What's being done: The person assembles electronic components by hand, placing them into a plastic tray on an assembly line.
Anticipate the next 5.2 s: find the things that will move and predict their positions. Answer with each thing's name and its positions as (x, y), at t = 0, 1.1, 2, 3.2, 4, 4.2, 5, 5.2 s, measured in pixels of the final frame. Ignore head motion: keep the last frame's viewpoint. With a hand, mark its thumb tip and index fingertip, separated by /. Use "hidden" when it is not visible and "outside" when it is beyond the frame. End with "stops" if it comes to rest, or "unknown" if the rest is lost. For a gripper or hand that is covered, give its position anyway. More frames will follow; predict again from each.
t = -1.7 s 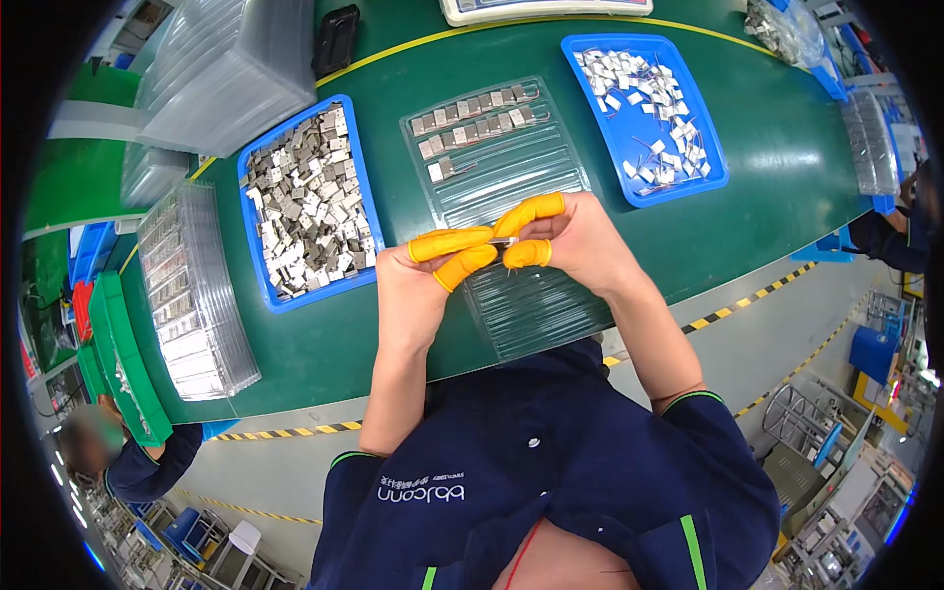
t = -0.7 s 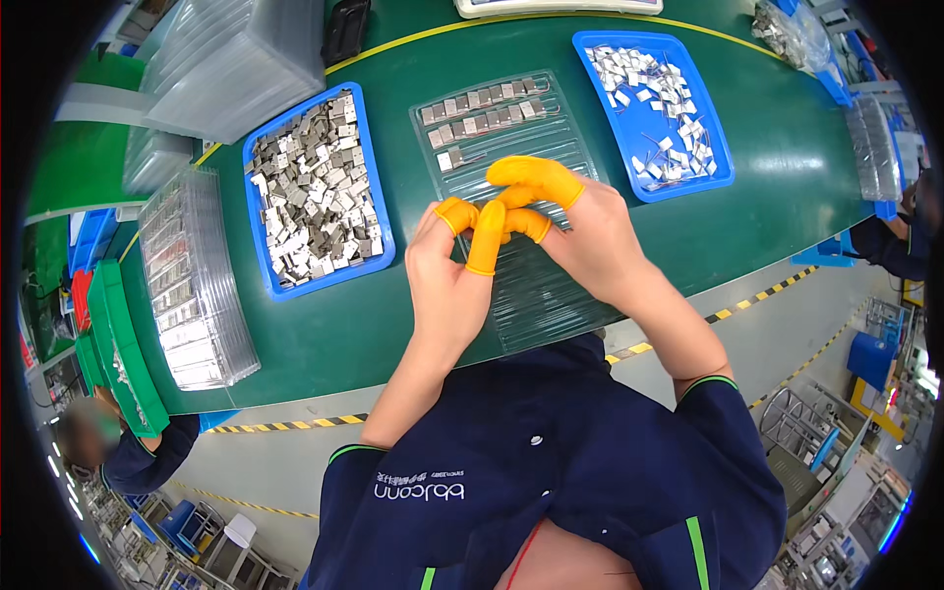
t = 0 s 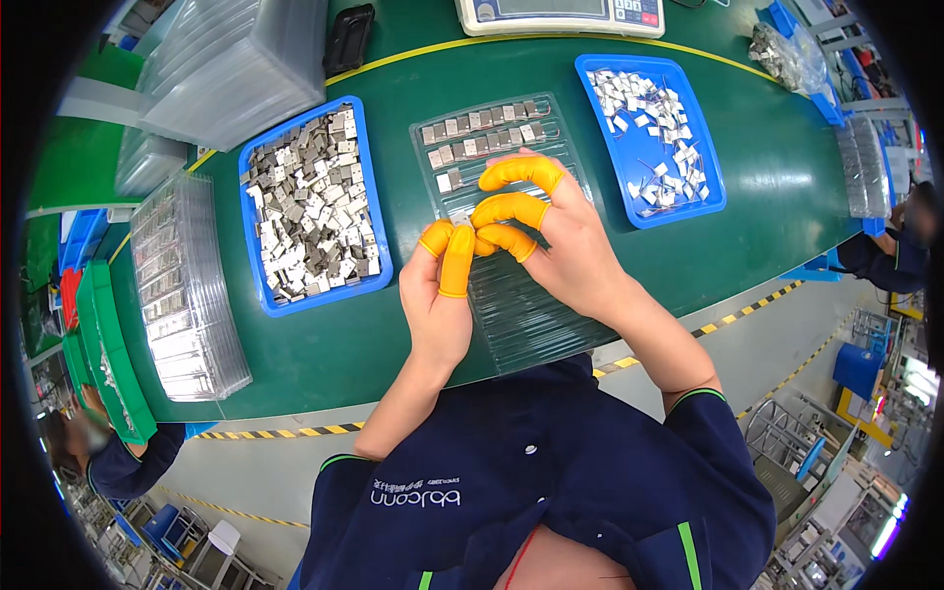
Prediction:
small metal shell: hidden hidden (376, 212) (495, 251) (505, 267) (518, 295) (477, 173) (476, 172)
white component with wires: hidden hidden (632, 186) (512, 245) (515, 266) (524, 297) hidden hidden
left hand: (466, 239)/(474, 228) (328, 184)/(307, 175) (369, 225)/(360, 205) (486, 269)/(477, 244) (491, 280)/(482, 255) (500, 304)/(497, 277) (475, 296)/(451, 251) (473, 293)/(449, 251)
right hand: (492, 235)/(491, 217) (656, 183)/(666, 160) (639, 195)/(646, 181) (531, 252)/(526, 226) (525, 268)/(525, 243) (527, 314)/(512, 277) (500, 177)/(498, 170) (505, 174)/(499, 168)

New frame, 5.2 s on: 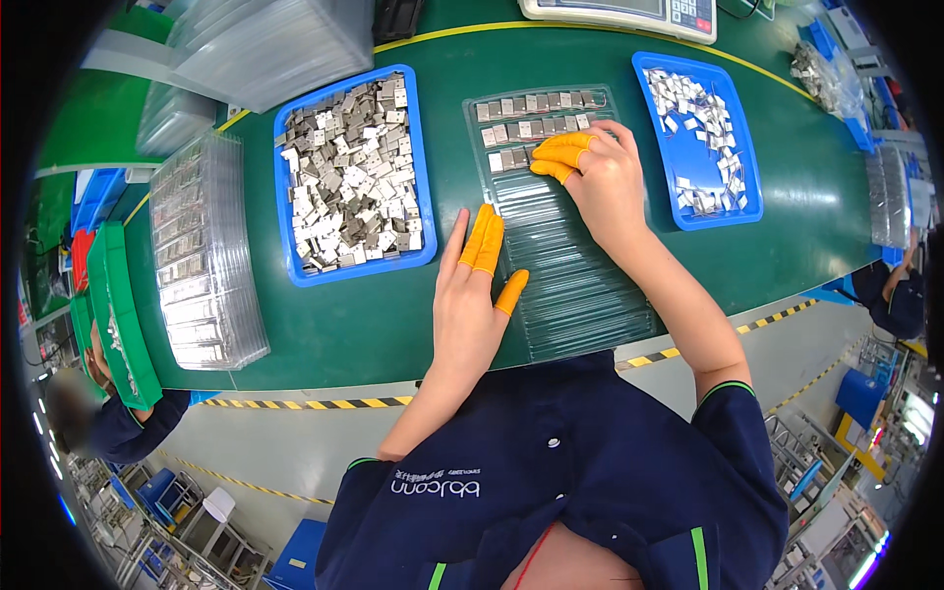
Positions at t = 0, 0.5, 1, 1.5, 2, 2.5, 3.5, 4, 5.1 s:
small metal shell: hidden hidden hidden (416, 166) (526, 241) (537, 248) (564, 149) (543, 152) (544, 152)
white component with wires: hidden hidden hidden (716, 160) (571, 227) (550, 246) hidden hidden hidden
left hand: (513, 278)/(493, 233) (497, 278)/(492, 234) (354, 153)/(334, 139) (407, 173)/(407, 151) (517, 260)/(507, 231) (526, 266)/(519, 240) (524, 268)/(527, 239) (476, 267)/(478, 247) (366, 151)/(345, 146)
right hand: (557, 160)/(551, 154) (698, 162)/(713, 147) (704, 200)/(715, 184) (711, 170)/(724, 161) (586, 228)/(583, 206) (566, 248)/(564, 226) (575, 164)/(577, 145) (564, 159)/(562, 144) (679, 184)/(692, 173)

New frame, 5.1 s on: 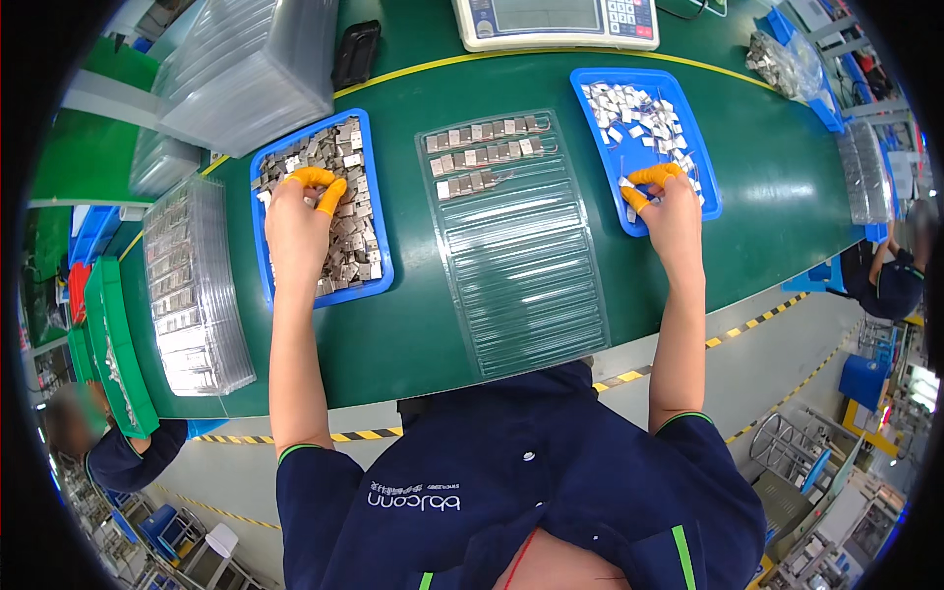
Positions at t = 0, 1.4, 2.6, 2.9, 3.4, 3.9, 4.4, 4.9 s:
small metal shell: hidden (490, 247) (500, 177) stops
small metal shell: hidden hidden hidden hidden hidden hidden (342, 174) (479, 258)
white component with wires: (625, 183) (504, 252) hidden hidden hidden hidden hidden hidden
white component with wires: (631, 214) (631, 214) (631, 214) (632, 208) (632, 199) (632, 191) (629, 181) (498, 251)
left hand: (332, 192)/(313, 188) (476, 260)/(468, 234) (425, 289)/(418, 270) (343, 254)/(332, 235) (317, 217)/(300, 197) (323, 188)/(300, 190) (330, 183)/(308, 181) (466, 272)/(462, 249)
right hand: (632, 193)/(645, 180) (513, 265)/(510, 238) (523, 187)/(519, 175) (612, 154)/(608, 138) (647, 199)/(650, 182) (636, 200)/(649, 188) (631, 193)/(642, 180) (512, 257)/(509, 241)

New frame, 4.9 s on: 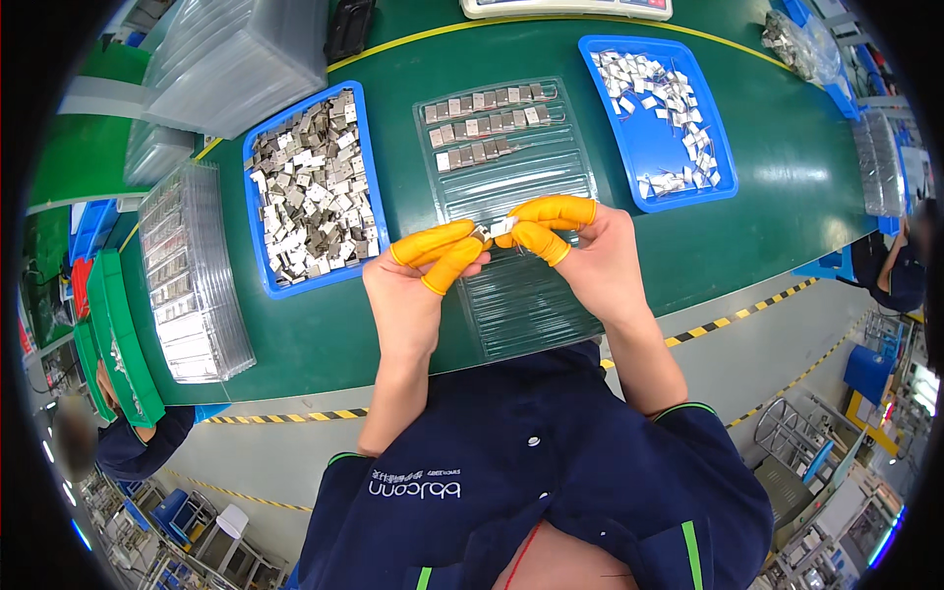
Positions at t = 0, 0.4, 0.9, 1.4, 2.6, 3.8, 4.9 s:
small metal shell: (482, 233) (492, 268) (508, 301) (501, 249) (495, 209) (524, 141) (513, 121)
white component with wires: (503, 226) (505, 265) (520, 299) (506, 248) (500, 206) hidden hidden
left hand: (469, 248)/(465, 223) (472, 281)/(469, 261) (481, 302)/(486, 286) (487, 270)/(486, 245) (478, 226)/(472, 196) (524, 211)/(473, 126) (474, 279)/(476, 216)
right hand: (517, 232)/(515, 215) (528, 270)/(522, 251) (524, 305)/(507, 282) (513, 273)/(506, 256) (514, 221)/(509, 198) (534, 155)/(531, 135) (629, 120)/(635, 76)

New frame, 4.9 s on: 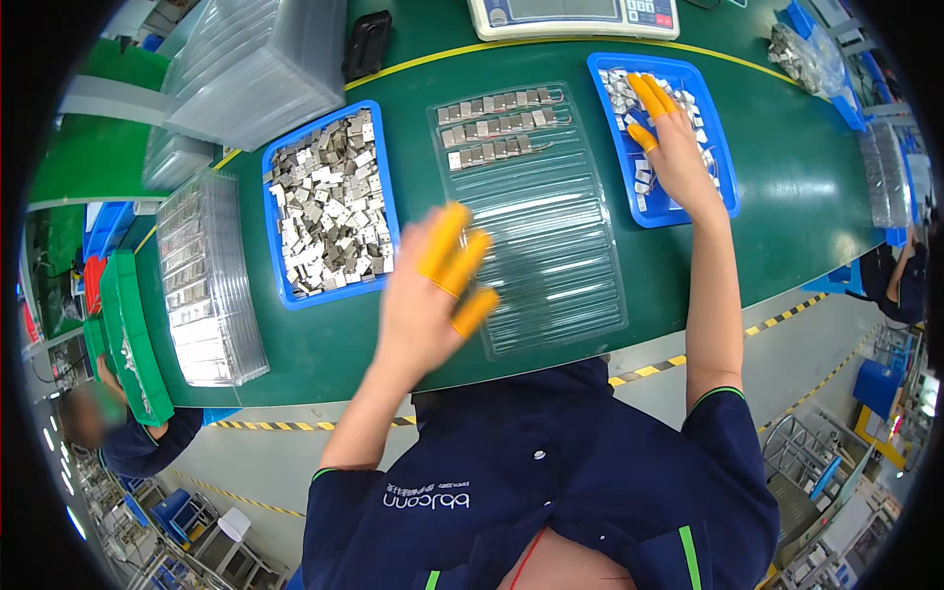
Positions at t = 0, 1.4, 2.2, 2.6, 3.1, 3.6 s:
small metal shell: hidden (446, 233) (502, 248) (503, 255) (492, 267) (509, 286)
white component with wires: hidden (634, 159) (511, 241) (514, 251) (500, 267) (514, 286)
left hand: (484, 297)/(485, 236) (445, 252)/(430, 233) (494, 266)/(484, 245) (494, 272)/(484, 251) (479, 281)/(471, 260) (498, 303)/(495, 277)
right hand: (635, 140)/(639, 96) (642, 164)/(636, 141) (523, 248)/(520, 230) (529, 252)/(525, 234) (510, 276)/(505, 259) (516, 297)/(505, 276)

